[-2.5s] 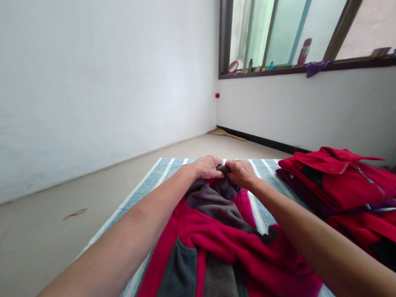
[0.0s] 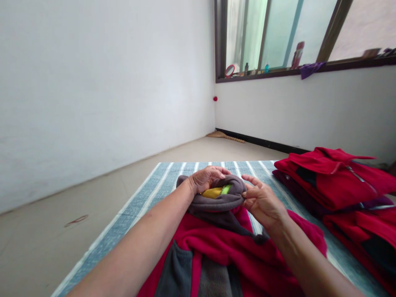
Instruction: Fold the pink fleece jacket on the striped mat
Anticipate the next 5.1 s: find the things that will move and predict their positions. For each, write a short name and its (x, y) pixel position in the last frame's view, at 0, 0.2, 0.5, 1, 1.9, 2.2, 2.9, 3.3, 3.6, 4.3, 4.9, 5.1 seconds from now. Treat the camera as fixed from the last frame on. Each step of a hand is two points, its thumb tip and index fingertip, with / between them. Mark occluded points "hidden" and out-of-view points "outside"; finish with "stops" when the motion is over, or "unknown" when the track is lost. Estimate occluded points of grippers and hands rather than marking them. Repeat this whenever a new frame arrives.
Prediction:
left hand: (225, 180)/(231, 176) (224, 179)/(226, 173) (229, 180)/(230, 175) (226, 180)/(217, 191) (221, 200)/(219, 200) (223, 194)/(217, 193) (224, 164)/(219, 165) (224, 149)/(219, 156) (202, 167)/(201, 168) (201, 173)/(191, 177) (200, 171)/(203, 167) (199, 169)/(203, 165)
right hand: (243, 197)/(245, 177) (243, 197)/(245, 178) (241, 197)/(242, 180) (241, 190)/(244, 174) (243, 182)/(235, 171) (236, 180)/(225, 186) (226, 162)/(222, 160) (224, 174)/(225, 168) (229, 176)/(228, 169) (223, 175)/(213, 164) (220, 168)/(217, 167) (222, 166)/(219, 165)

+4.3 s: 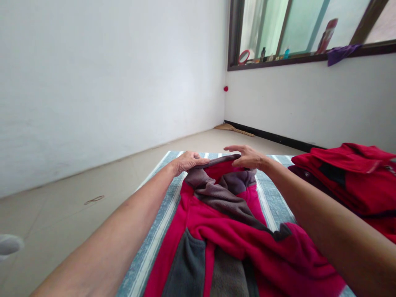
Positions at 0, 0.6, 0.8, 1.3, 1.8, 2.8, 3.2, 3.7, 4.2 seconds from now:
left hand: (212, 162)/(201, 165) (210, 160)/(213, 157) (209, 158)/(213, 154) (206, 161)/(212, 153) (221, 156)/(212, 163) (214, 165)/(206, 167) (211, 157)/(204, 155) (211, 162)/(204, 160) (215, 169)/(212, 169)
right hand: (235, 166)/(224, 153) (231, 158)/(227, 157) (233, 157)/(230, 156) (236, 163)/(233, 160) (237, 158)/(234, 157) (234, 170)/(241, 167) (235, 163)/(240, 159) (238, 168)/(238, 162) (232, 174)/(231, 171)

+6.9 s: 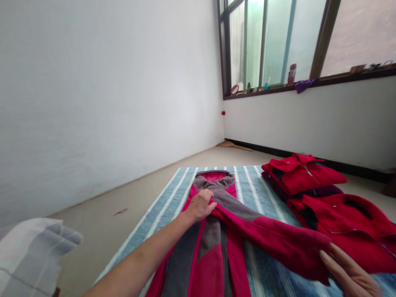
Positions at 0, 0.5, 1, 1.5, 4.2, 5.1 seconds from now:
pink and gray fleece jacket: (212, 238) (211, 246) (212, 247) (212, 246) (216, 237) (205, 259)
left hand: (214, 202)/(214, 198) (212, 217)/(214, 218) (219, 227)/(221, 228) (232, 231)/(227, 228) (211, 178)/(210, 178) (208, 253)/(211, 233)
right hand: (318, 255)/(314, 242) (319, 256)/(312, 242) (314, 255)/(311, 266) (307, 261)/(323, 286) unknown

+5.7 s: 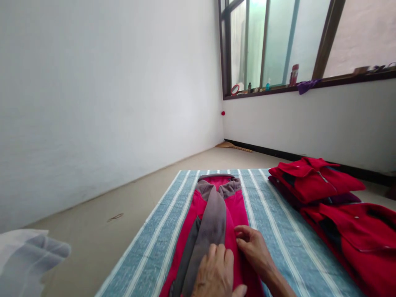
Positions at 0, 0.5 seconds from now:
left hand: (237, 288)/(231, 260) (216, 251)/(219, 258)

